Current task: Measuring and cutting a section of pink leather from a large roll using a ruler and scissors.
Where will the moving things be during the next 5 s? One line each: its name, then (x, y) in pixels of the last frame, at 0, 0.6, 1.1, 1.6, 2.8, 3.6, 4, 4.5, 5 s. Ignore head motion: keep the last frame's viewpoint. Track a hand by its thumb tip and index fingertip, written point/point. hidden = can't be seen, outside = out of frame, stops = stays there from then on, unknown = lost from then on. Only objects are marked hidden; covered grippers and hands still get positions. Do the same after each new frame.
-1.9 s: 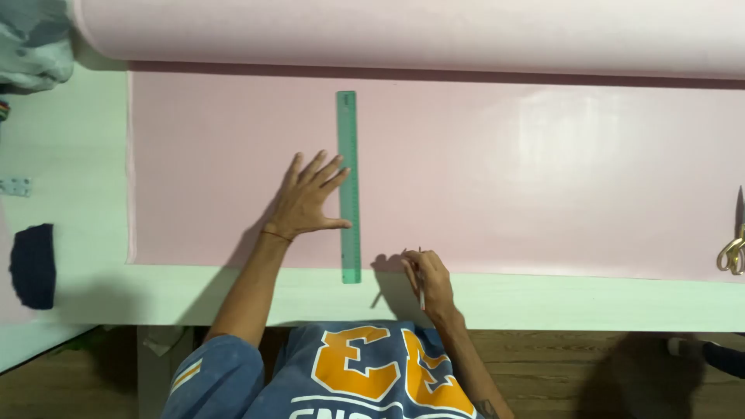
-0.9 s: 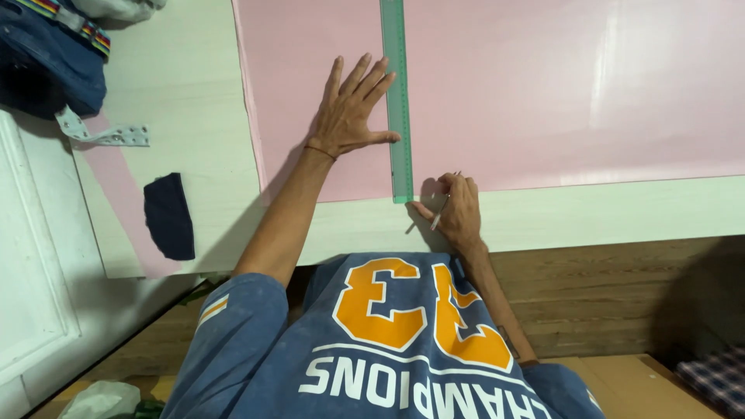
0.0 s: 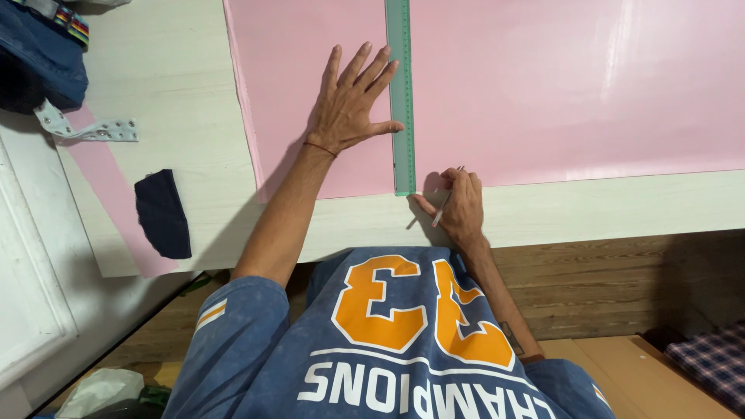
green plastic ruler: (402, 86) (403, 90) (403, 91) (402, 86) (407, 99) (356, 123) (293, 158) (336, 155) (336, 135)
thin pen with red end: (447, 200) (461, 66) (446, 9) (443, 10) (502, 122) (520, 250) (426, 266) (391, 256) (394, 249)
left hand: (404, 132)/(395, 62) (401, 144)/(398, 79) (405, 145)/(399, 80) (403, 143)/(397, 78) (409, 150)/(402, 84) (366, 163)/(345, 105) (310, 200)/(280, 139) (345, 191)/(328, 118) (345, 178)/(328, 89)
right hand: (413, 198)/(443, 173) (446, 44)/(458, 45) outside outside (494, 92)/(506, 95) (512, 227)/(515, 218) (398, 246)/(407, 232) (363, 256)/(375, 234) (361, 245)/(382, 224)

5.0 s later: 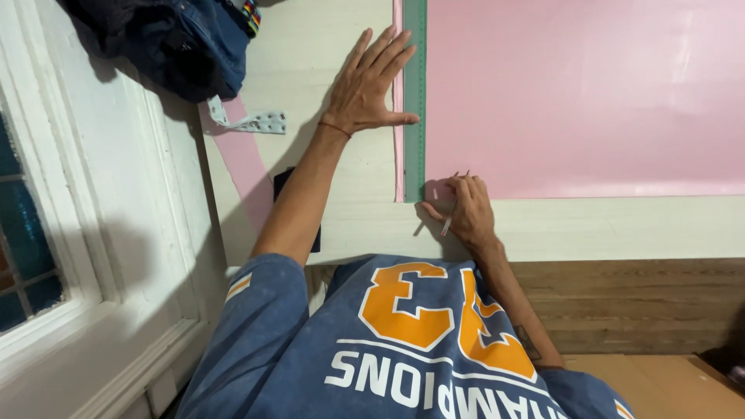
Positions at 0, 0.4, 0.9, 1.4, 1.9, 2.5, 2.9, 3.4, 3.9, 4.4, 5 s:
green plastic ruler: (414, 91) (416, 101) (416, 106) (417, 104) (417, 99) (412, 96) (413, 95) (413, 97) (418, 91) (469, 25) (495, 2)
thin pen with red end: (454, 209) (453, 214) (565, 224) (632, 198) (468, 20) (453, 32) (453, 33) (464, 33) (480, 172) (583, 81) (602, 58)
left hand: (422, 129)/(415, 45) (427, 136)/(418, 52) (423, 140)/(416, 57) (425, 139)/(418, 55) (421, 144)/(416, 66) (415, 135)/(412, 65) (415, 134)/(411, 65) (415, 137)/(412, 65) (424, 121)/(404, 69) (458, 68)/(443, 15) (458, 62)/(443, 8)
right hand: (421, 205)/(445, 184) (421, 211)/(445, 188) (590, 214)/(568, 194) (656, 176)/(641, 172) (452, 4)/(465, 8) (440, 7)/(450, 15) (444, 10)/(452, 18) (450, 7)/(461, 16) (469, 139)/(465, 132) (572, 68)/(561, 42) (584, 36)/(594, 7)

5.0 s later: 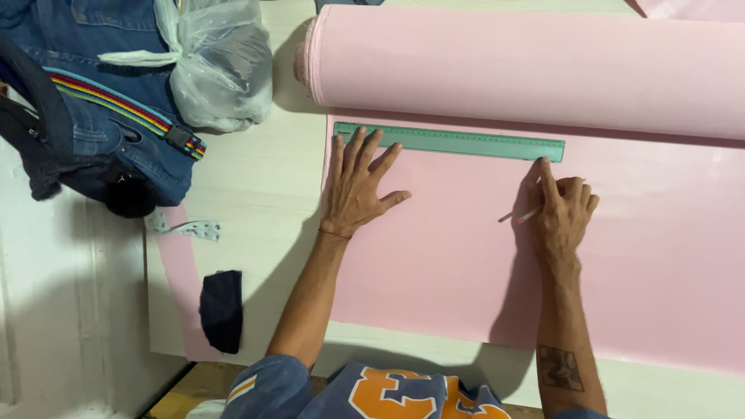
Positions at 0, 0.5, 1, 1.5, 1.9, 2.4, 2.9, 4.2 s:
green plastic ruler: (449, 142) (449, 137) (450, 138) (450, 138) (447, 140) (445, 141) (441, 155) (549, 153)
thin pen with red end: (547, 204) (550, 202) (543, 200) (361, 119) (358, 120) (497, 138) (623, 283) (660, 203)
left hand: (412, 195)/(400, 145) (412, 194)/(399, 142) (411, 192)/(400, 141) (409, 199)/(391, 148) (411, 197)/(394, 147) (407, 196)/(396, 145) (409, 213)/(396, 159) (514, 210)/(506, 158)
right hand: (533, 179)/(540, 156) (531, 175)/(541, 152) (536, 169)/(534, 159) (346, 131)/(349, 120) (349, 131)/(353, 120) (486, 145)/(489, 139) (620, 275)/(635, 276) (629, 192)/(635, 172)

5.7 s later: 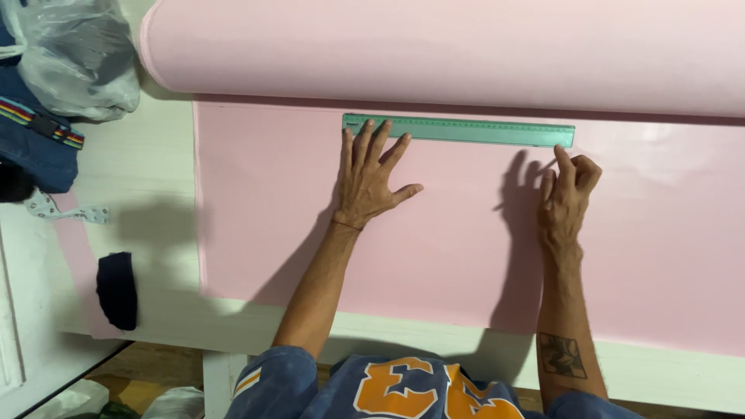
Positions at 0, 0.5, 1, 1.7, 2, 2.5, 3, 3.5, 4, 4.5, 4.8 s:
green plastic ruler: (459, 130) (461, 133) (453, 132) (452, 135) (485, 134) (554, 134) (565, 132) (570, 131) stops
thin pen with red end: (559, 175) (401, 126) (371, 120) (607, 163) (690, 303) (731, 224) (712, 180) (725, 175) (520, 126) (492, 122) (492, 111)
left hand: (424, 188)/(409, 136) (419, 189)/(399, 137) (418, 190)/(398, 143) (420, 193)/(404, 138) (452, 195)/(434, 138) (517, 196)/(501, 140) (525, 198)/(513, 139) (526, 196)/(517, 137) (500, 200)/(476, 156) (522, 199)/(480, 170) (520, 200)/(500, 139)
right hand: (552, 167)/(554, 148) (381, 133)/(387, 122) (358, 126)/(366, 117) (598, 166)/(611, 155) (692, 300)/(705, 306) (705, 219)/(709, 198) (667, 178)/(669, 155) (677, 178)/(684, 154) (507, 129)/(517, 121) (479, 129)/(491, 117) (487, 126)/(490, 111)

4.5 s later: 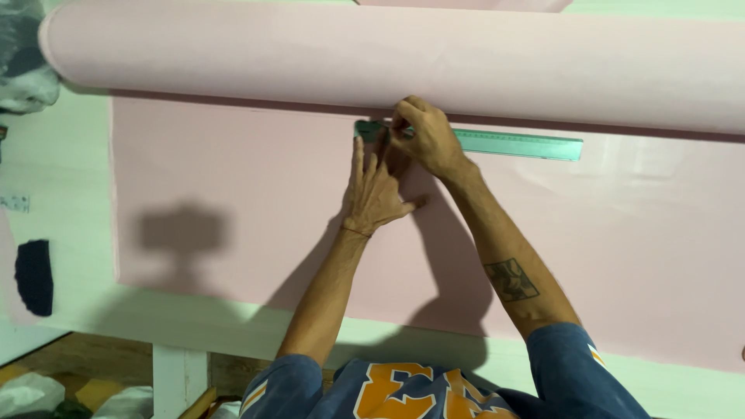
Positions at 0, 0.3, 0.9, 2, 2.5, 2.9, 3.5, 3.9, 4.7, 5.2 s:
green plastic ruler: (469, 141) (474, 139) (465, 147) (448, 194) (430, 207) (418, 211) (508, 205) (529, 201) (537, 198) (541, 183)
thin pen with red end: (398, 128) (400, 118) (628, 155) (591, 297) (584, 338) (653, 341) outside outside (599, 221) (596, 207)
left hand: (425, 201)/(394, 173) (430, 202)/(411, 145) (430, 206)/(416, 149) (412, 232)/(402, 193) (394, 243)/(386, 204) (388, 253)/(373, 207) (474, 255)/(457, 206) (490, 249)/(475, 201) (495, 252)/(481, 204) (498, 233)/(487, 187)
right hand: (387, 134)/(396, 124) (397, 131)/(398, 118) (621, 155)/(640, 150) (591, 294)/(609, 300) (585, 335)/(600, 343) (653, 336)/(673, 344) outside outside (599, 234)/(595, 219) (592, 216)/(594, 203)

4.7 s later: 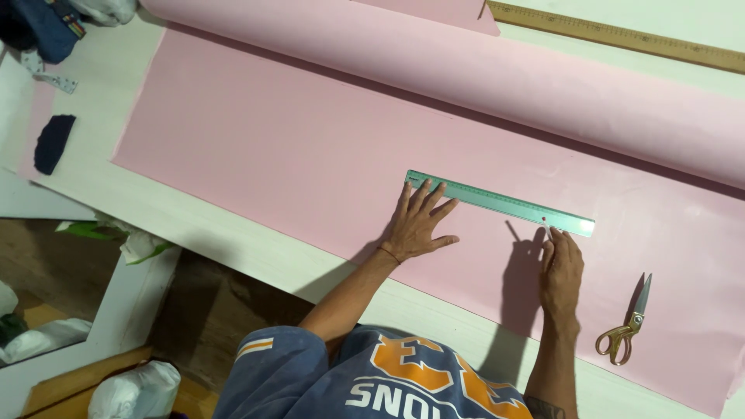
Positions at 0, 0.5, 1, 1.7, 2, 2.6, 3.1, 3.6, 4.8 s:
green plastic ruler: (501, 204) (507, 193) (508, 189) (506, 189) (506, 188) (504, 184) (505, 169) stops
thin pen with red end: (548, 234) (548, 222) (553, 218) (556, 216) (557, 216) (556, 211) (554, 202) (553, 201) (563, 187)
left hand: (458, 242)/(456, 200) (465, 228)/(464, 189) (466, 225)/(465, 186) (465, 222)/(463, 185) (464, 221)/(463, 184) (463, 218)/(462, 182) (461, 203)/(463, 166) stops
right hand: (546, 243)/(547, 234) (543, 228)/(548, 220) (545, 224)/(548, 225) (549, 225)/(552, 220) (550, 224)/(553, 218) (549, 219)/(554, 209) (546, 211)/(553, 200) (545, 208)/(549, 204) (548, 196)/(546, 191)

